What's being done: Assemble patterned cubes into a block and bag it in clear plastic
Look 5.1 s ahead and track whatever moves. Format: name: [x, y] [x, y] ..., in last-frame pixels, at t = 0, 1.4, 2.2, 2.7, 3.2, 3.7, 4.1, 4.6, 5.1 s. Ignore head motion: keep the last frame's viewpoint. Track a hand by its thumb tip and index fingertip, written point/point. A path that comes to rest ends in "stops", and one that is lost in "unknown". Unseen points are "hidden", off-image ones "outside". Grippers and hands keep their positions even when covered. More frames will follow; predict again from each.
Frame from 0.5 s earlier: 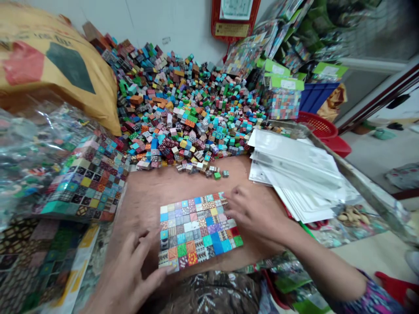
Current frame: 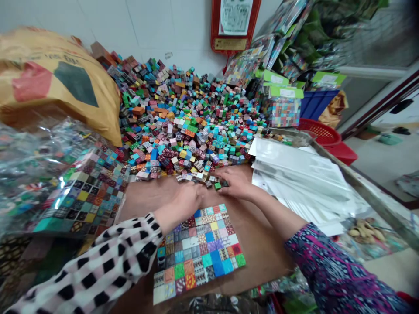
green and dark cube cluster: [217, 183] [219, 187] [221, 189] [221, 192] [221, 194] [236, 210] [238, 258] stops
teal-grey cube: hidden hidden [229, 187] [231, 189] [235, 187] [240, 185] stops
dark red cube cluster: hidden [210, 188] [186, 215] [191, 210] [177, 219] hidden hidden hidden hidden
left hand: [201, 194]/[203, 193] [210, 193]/[212, 191] [186, 213]/[191, 204] [195, 209]/[199, 202] [188, 216]/[188, 215] [172, 249]/[176, 236] [191, 298]/[191, 257] [188, 292]/[193, 259] [191, 293]/[195, 259]
right hand: [220, 190]/[214, 177] [222, 196]/[214, 182] [224, 198]/[216, 185] [232, 195]/[223, 190] [231, 192]/[215, 188] [240, 219]/[229, 207] [247, 268]/[238, 255] [243, 269]/[230, 252] [239, 276]/[224, 245]

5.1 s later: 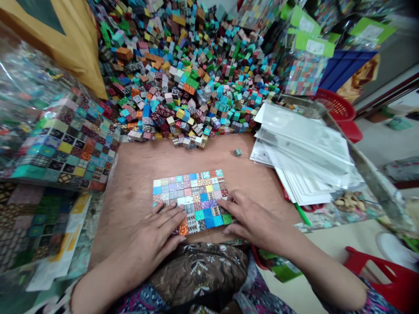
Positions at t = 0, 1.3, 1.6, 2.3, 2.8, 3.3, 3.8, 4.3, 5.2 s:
left hand: [183, 239]/[187, 214] [165, 239]/[176, 215] [168, 241]/[176, 215] [168, 242]/[175, 214] [147, 235]/[151, 209] [152, 236]/[156, 214] [149, 236]/[154, 214] [150, 198]/[156, 182] [193, 150]/[193, 138]
right hand: [227, 229]/[215, 204] [218, 233]/[215, 201] [219, 233]/[220, 195] [218, 236]/[219, 193] [214, 235]/[206, 213] [213, 231]/[202, 214] [192, 255]/[188, 222] [208, 206]/[201, 185] [202, 149]/[203, 134]

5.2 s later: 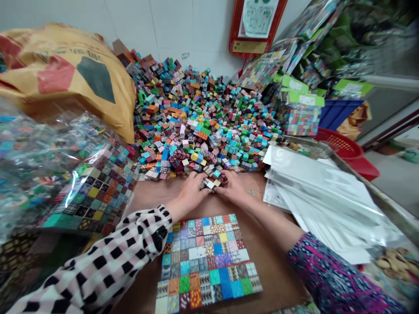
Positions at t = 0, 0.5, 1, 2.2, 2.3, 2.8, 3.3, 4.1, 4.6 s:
row of mixed patterned cubes: [212, 181] [209, 198] [206, 200] [194, 202] [194, 202] [194, 202] [194, 203] [202, 201] [205, 201]
left hand: [207, 190]/[207, 177] [202, 208]/[208, 195] [196, 203]/[200, 194] [180, 208]/[194, 193] [181, 207]/[195, 193] [189, 211]/[197, 192] [191, 210]/[199, 196] [199, 207]/[200, 197] [199, 204]/[200, 198]
right hand: [215, 189]/[217, 173] [212, 205]/[211, 195] [214, 202]/[216, 194] [206, 205]/[208, 203] [206, 205]/[208, 203] [204, 205]/[206, 202] [203, 206]/[203, 200] [211, 203]/[204, 195] [213, 201]/[208, 195]

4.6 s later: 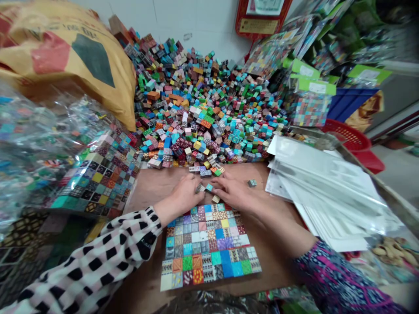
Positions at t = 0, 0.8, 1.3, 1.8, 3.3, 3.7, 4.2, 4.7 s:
left hand: [201, 192]/[202, 186] [194, 185]/[199, 180] [196, 184]/[204, 177] [201, 195]/[203, 179] [202, 194]/[203, 179] [195, 195]/[202, 181] stops
right hand: [215, 189]/[210, 183] [210, 191]/[203, 186] [204, 191]/[202, 191] [217, 195]/[211, 185] [217, 195]/[215, 196] [209, 197]/[206, 201] [209, 196]/[209, 197] [207, 199]/[206, 191]

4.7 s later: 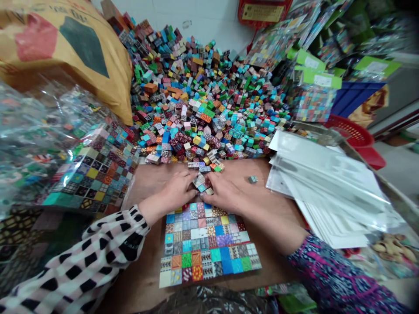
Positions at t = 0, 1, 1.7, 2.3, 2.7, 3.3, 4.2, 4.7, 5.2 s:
row of mixed patterned cubes: [204, 184] [215, 186] [217, 186] [216, 181] [219, 181] [227, 177] [222, 182] stops
purple and yellow cube cluster: hidden hidden [206, 164] [206, 163] [205, 163] [212, 160] [210, 163] [215, 163] [212, 178]
left hand: [194, 190]/[201, 176] [204, 189]/[214, 181] [201, 175]/[207, 170] [204, 175]/[209, 170] [204, 175]/[207, 172] [213, 173]/[210, 173] [206, 172]/[204, 170] [216, 167]/[211, 162] [210, 182]/[209, 177]
right hand: [206, 195]/[205, 187] [217, 191]/[215, 179] [215, 171]/[218, 167] [219, 189]/[220, 182] [225, 191]/[221, 182] [232, 184]/[234, 180] [220, 185]/[222, 177] [222, 188]/[226, 181] [224, 188]/[228, 182]

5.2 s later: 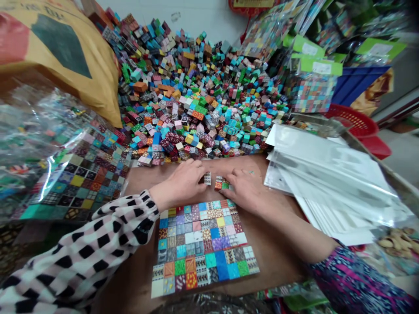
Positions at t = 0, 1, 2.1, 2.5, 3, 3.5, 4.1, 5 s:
purple and yellow cube cluster: [206, 178] [195, 174] [194, 174] [192, 173] [192, 173] [193, 175] [194, 178] [203, 180]
left hand: [205, 183]/[204, 177] [194, 184]/[190, 177] [194, 185]/[196, 182] [188, 185]/[193, 178] [189, 183]/[194, 176] [187, 181]/[193, 174] [189, 184]/[194, 182] [202, 186]/[201, 177]
right hand: [220, 188]/[224, 182] [215, 186]/[217, 180] [204, 180]/[204, 183] [203, 178]/[203, 181] [198, 179]/[197, 173] [195, 184]/[197, 175] [192, 190]/[197, 175] [242, 193]/[239, 184]

